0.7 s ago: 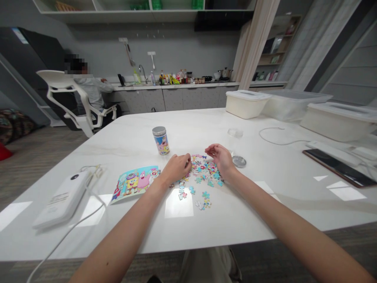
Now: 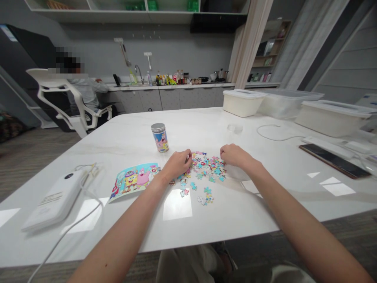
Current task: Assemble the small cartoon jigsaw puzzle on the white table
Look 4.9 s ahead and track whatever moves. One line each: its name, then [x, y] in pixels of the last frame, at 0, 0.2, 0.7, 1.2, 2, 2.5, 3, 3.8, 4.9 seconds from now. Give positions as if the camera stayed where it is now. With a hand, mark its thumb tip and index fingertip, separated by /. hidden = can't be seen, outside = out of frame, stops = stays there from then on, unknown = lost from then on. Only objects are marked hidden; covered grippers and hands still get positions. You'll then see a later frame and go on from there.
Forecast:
pile of colorful jigsaw pieces: [203, 168] [203, 169] [204, 170] [203, 170] [204, 169] [203, 171] [201, 170] [202, 170] [196, 166]
left hand: [190, 158]/[192, 160] [191, 159]/[193, 160] [194, 160]/[195, 161] [193, 160]/[195, 161] [194, 161]/[195, 162] [194, 161]/[195, 162] [193, 160]/[194, 161] [193, 160]/[193, 160] [181, 155]/[181, 154]
right hand: [225, 156]/[221, 159] [220, 160]/[214, 162] [212, 169]/[207, 167] [215, 165]/[211, 164] [221, 167]/[211, 162] [213, 170]/[207, 168] [213, 168]/[213, 167] [216, 162]/[207, 164] [183, 191]/[171, 190]

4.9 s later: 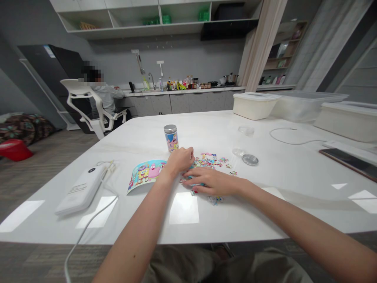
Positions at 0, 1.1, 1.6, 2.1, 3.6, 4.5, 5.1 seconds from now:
left hand: [191, 156]/[191, 155] [196, 160]/[195, 157] [195, 159]/[195, 157] [193, 157]/[193, 156] [204, 161]/[206, 160] [207, 165]/[207, 163] [203, 164]/[204, 160]
right hand: [193, 189]/[182, 188] [196, 178]/[191, 178] [194, 180]/[191, 181] [196, 178]/[192, 177] [224, 152]/[220, 151] [221, 154]/[217, 154] [212, 164]/[207, 162]

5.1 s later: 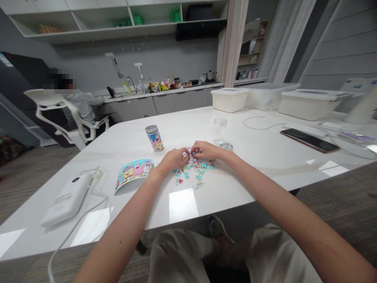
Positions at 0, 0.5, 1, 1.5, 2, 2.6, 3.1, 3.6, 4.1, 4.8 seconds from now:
left hand: [187, 158]/[188, 154] [189, 152]/[189, 150] [178, 151]/[178, 151] [179, 154]/[180, 152] [178, 153]/[178, 151] [184, 153]/[182, 153] [182, 152]/[180, 152] [184, 156]/[181, 155] [187, 155]/[184, 156] [188, 156]/[189, 154]
right hand: [194, 157]/[190, 156] [193, 153]/[192, 154] [196, 150]/[193, 152] [197, 150]/[192, 148] [196, 150]/[193, 151] [195, 155]/[192, 155] [195, 154]/[194, 153] [197, 155]/[193, 156] stops

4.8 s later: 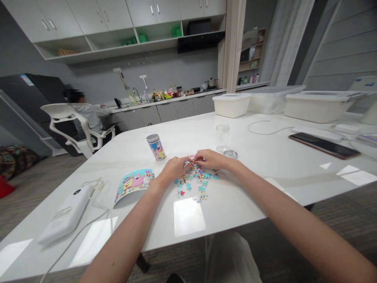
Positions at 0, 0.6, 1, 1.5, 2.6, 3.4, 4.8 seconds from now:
left hand: [191, 164]/[192, 162] [192, 166]/[188, 162] [189, 167]/[185, 164] [186, 165]/[186, 165] [180, 159]/[179, 158] [172, 163]/[174, 164] [185, 164]/[186, 162]
right hand: [197, 163]/[193, 165] [197, 162]/[193, 164] [199, 159]/[194, 156] [200, 161]/[194, 159] [198, 158]/[192, 155] [192, 161]/[187, 161] [195, 163]/[189, 165]

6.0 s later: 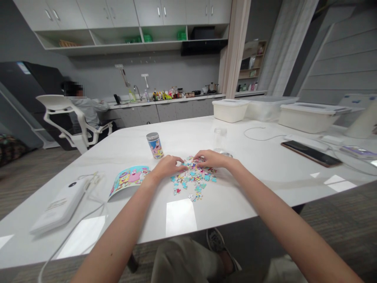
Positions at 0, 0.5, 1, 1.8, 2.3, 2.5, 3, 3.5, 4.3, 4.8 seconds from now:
pile of colorful jigsaw pieces: [194, 173] [194, 174] [194, 172] [195, 172] [195, 172] [194, 171] [195, 172] [192, 170] [192, 166] [194, 165]
left hand: [188, 168]/[183, 164] [189, 167]/[188, 164] [182, 161]/[182, 162] [182, 166]/[183, 163] [185, 164]/[184, 160] [185, 163]/[185, 158] [175, 176]/[166, 172] [182, 175]/[170, 175] [183, 168]/[174, 173] [185, 168]/[176, 173]
right hand: [197, 165]/[193, 162] [197, 163]/[192, 162] [199, 161]/[193, 161] [200, 158]/[196, 159] [203, 165]/[200, 162] [204, 162]/[199, 161] [200, 162]/[195, 161] [195, 175]/[192, 171] [196, 168]/[195, 169] [200, 163]/[196, 165]

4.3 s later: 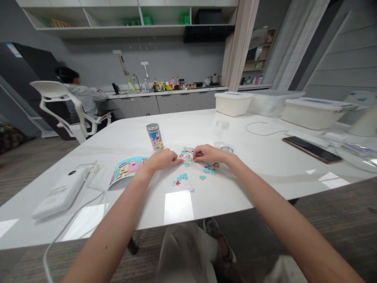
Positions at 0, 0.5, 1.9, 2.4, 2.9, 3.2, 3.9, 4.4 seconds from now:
left hand: [182, 160]/[173, 165] [184, 160]/[175, 165] [185, 166]/[173, 166] [190, 170]/[177, 168] [188, 161]/[177, 167] [185, 159]/[176, 165] [188, 163]/[188, 160] [190, 163]/[188, 162]
right hand: [196, 161]/[195, 162] [199, 156]/[196, 158] [194, 169]/[193, 168] [197, 164]/[195, 165] [198, 166]/[195, 168] [196, 167]/[194, 168] [196, 164]/[194, 166] [199, 171]/[199, 167]

